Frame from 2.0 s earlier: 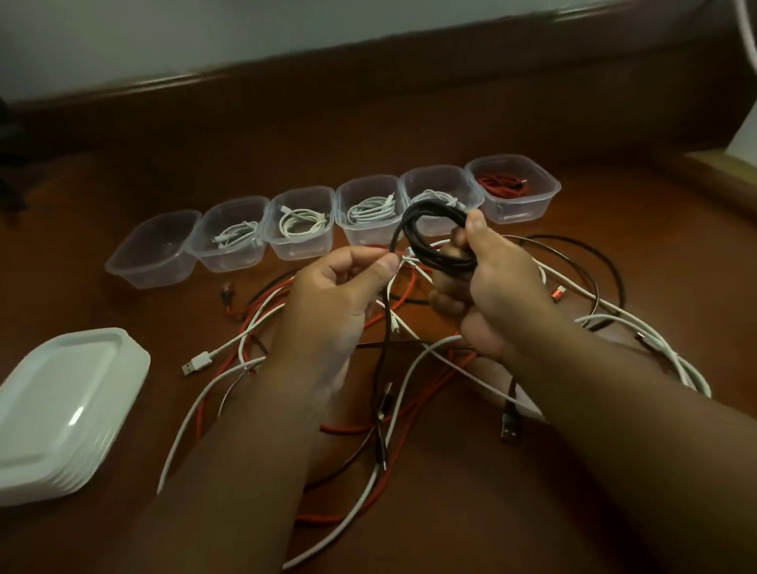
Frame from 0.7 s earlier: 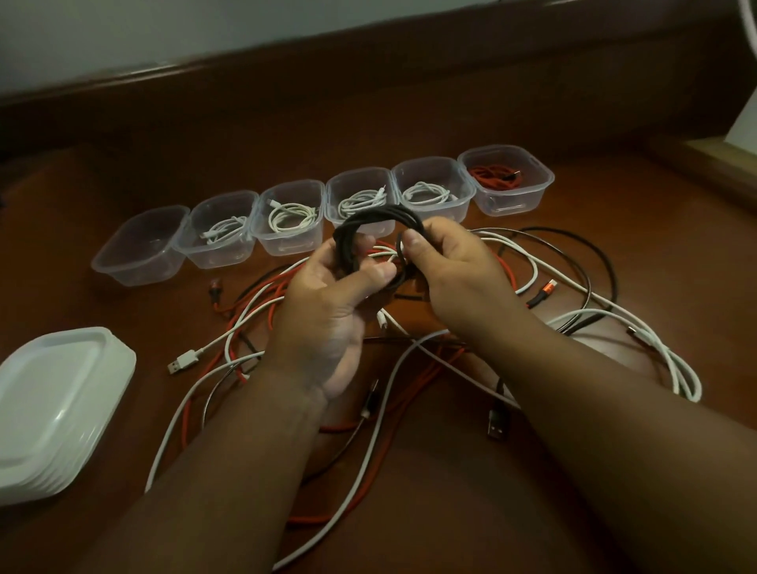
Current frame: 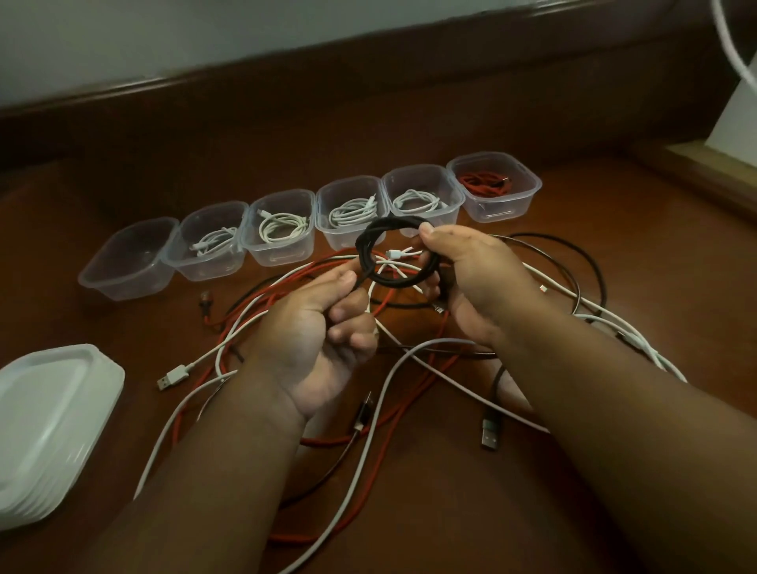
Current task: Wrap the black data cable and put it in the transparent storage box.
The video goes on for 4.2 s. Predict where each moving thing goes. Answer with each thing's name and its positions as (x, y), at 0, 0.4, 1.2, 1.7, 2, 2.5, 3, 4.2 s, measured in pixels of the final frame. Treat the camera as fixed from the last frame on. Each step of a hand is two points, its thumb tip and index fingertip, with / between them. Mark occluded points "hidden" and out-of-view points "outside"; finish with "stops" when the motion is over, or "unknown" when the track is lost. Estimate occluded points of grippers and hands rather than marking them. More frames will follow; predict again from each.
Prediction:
black data cable: (397, 251) (375, 239) (366, 238) (369, 242) (365, 246) (379, 242) (376, 248) (366, 242)
left hand: (360, 276)/(381, 255) (360, 260)/(377, 253) (351, 274)/(357, 255) (358, 267)/(355, 239) (348, 269)/(340, 241) (362, 270)/(351, 237) (359, 272)/(356, 237) (358, 272)/(325, 240)
right hand: (421, 229)/(411, 243) (397, 246)/(384, 260) (371, 271)/(363, 272) (369, 277)/(364, 276) (380, 253)/(364, 258) (401, 243)/(398, 230) (399, 250)/(388, 223) (394, 255)/(408, 216)

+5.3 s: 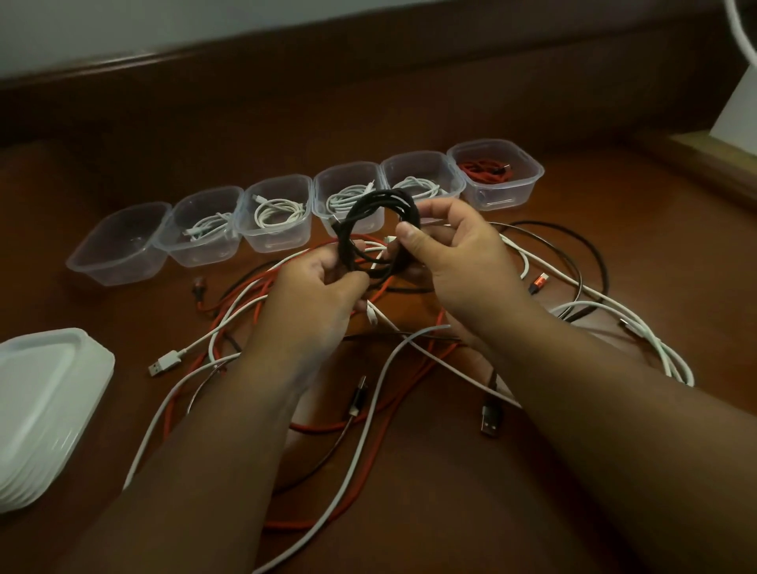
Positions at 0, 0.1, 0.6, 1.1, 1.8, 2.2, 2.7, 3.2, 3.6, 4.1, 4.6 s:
black data cable: (377, 232) (376, 233) (390, 232) (384, 225) (398, 242) (376, 235) (382, 222) (379, 245) (339, 265) (166, 213) (141, 218)
left hand: (365, 271)/(382, 254) (367, 274)/(385, 242) (367, 261)/(391, 237) (373, 252)/(366, 230) (389, 279)/(393, 251) (356, 250)/(359, 231) (356, 252)/(345, 238) (355, 257)/(344, 252) (322, 263)/(314, 257) (144, 207)/(140, 205) (116, 220)/(104, 222)
right hand: (400, 229)/(404, 209) (401, 229)/(399, 211) (418, 217)/(409, 213) (390, 248)/(382, 228) (382, 265)/(388, 248) (390, 233)/(378, 243) (390, 238)/(376, 240) (386, 233)/(389, 222) (361, 256)/(364, 234) (256, 327)/(265, 289) (222, 332)/(227, 284)

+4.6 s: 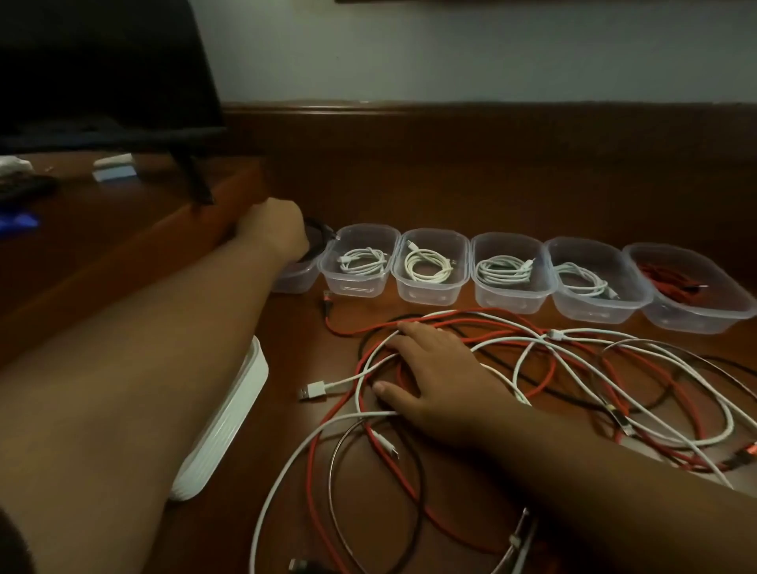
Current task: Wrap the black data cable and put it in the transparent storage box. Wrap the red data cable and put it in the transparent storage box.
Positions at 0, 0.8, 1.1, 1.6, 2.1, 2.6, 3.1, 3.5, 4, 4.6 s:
black data cable: (312, 239) (300, 254) (296, 260) stops
red data cable: (497, 343) (497, 343) (497, 343) (448, 335) (545, 340) (613, 342) (535, 363) (658, 212) (556, 287) (617, 321)
left hand: (295, 237)/(286, 236) (313, 242)/(315, 245) (352, 340)/(357, 333) (468, 350)/(468, 352) (638, 483)/(672, 411) (621, 367)/(630, 370) (629, 248)/(621, 268) (573, 301)/(550, 322) (633, 135)/(592, 176) unknown
right hand: (374, 381)/(381, 329) (375, 378)/(381, 335) (381, 370)/(387, 350) (499, 299)/(454, 349) (743, 516)/(707, 556) unknown

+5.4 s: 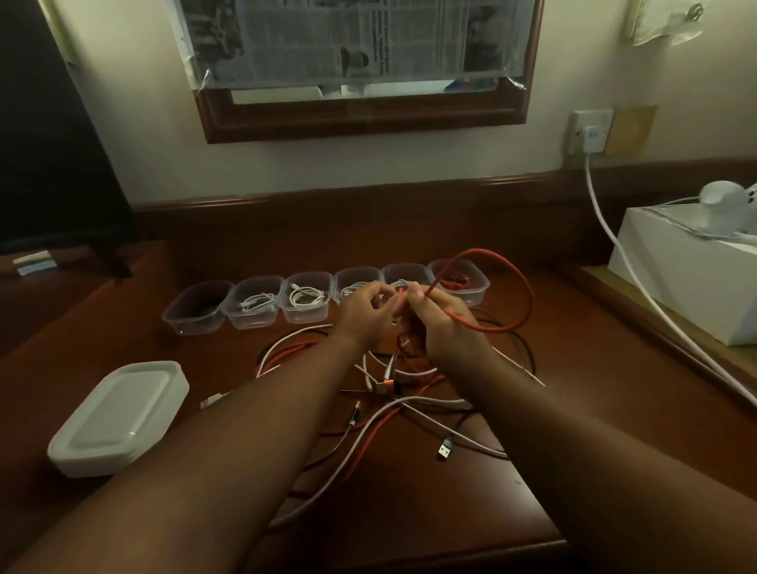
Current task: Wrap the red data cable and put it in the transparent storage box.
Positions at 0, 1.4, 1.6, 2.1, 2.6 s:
red data cable: (455, 290) (445, 238) (414, 231) (437, 220) (448, 211)
left hand: (399, 296)/(397, 294) (410, 161)/(397, 195) (432, 130)/(425, 161) (418, 270)/(401, 257) (341, 201)/(357, 220)
right hand: (411, 284)/(393, 312) (423, 271)/(434, 280) (374, 264)/(382, 258) (429, 190)/(406, 214) (456, 174)/(430, 193)

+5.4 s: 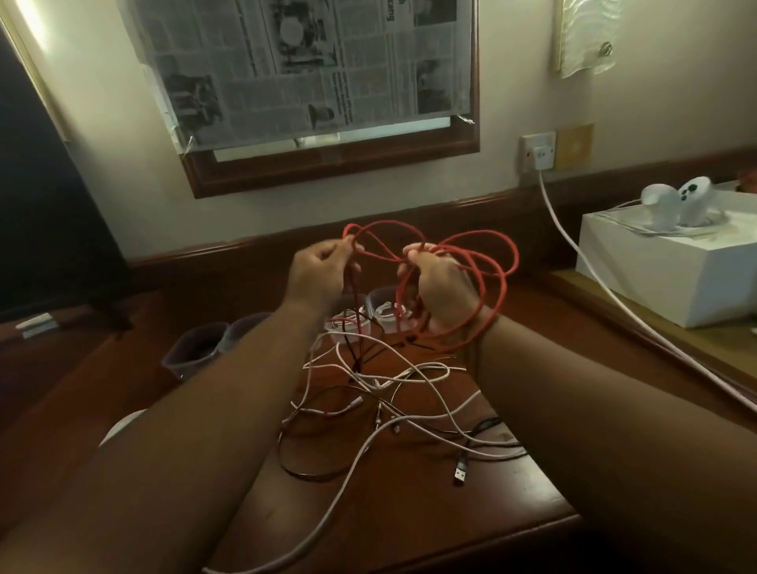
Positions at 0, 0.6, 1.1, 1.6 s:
red data cable: (444, 272) (416, 269) (440, 245) (454, 263)
left hand: (350, 238)/(363, 250) (377, 169)/(387, 184) unknown
right hand: (404, 256)/(391, 259) (380, 257)/(381, 264) (407, 239)/(391, 256) (428, 257)/(414, 270)

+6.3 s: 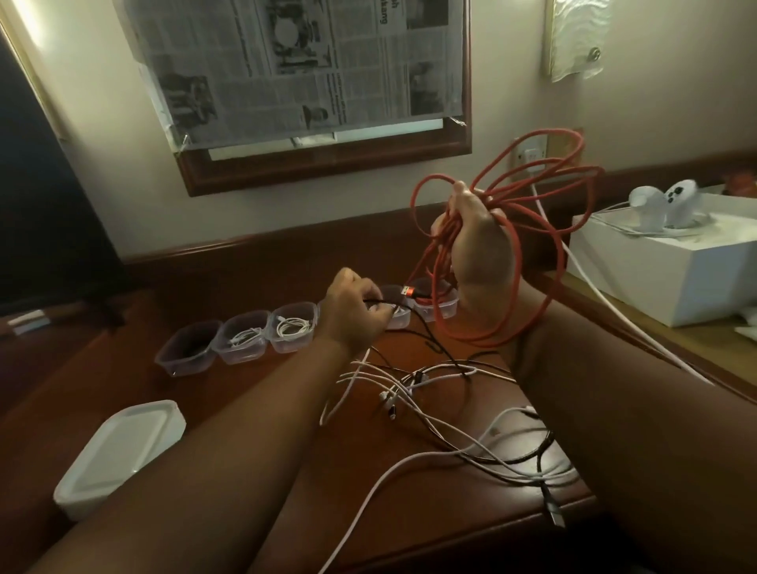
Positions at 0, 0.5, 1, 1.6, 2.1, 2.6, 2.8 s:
red data cable: hidden hidden (478, 235) (375, 512) (389, 467) (360, 359) (339, 376)
tangle of white and black cables: (426, 402) (426, 398) (409, 487) stops
left hand: (381, 303)/(379, 298) (380, 302)/(377, 329) (342, 205)/(359, 224) (332, 290)/(372, 293) (353, 309)/(384, 329) (357, 393)/(350, 427) (323, 360)/(321, 389)

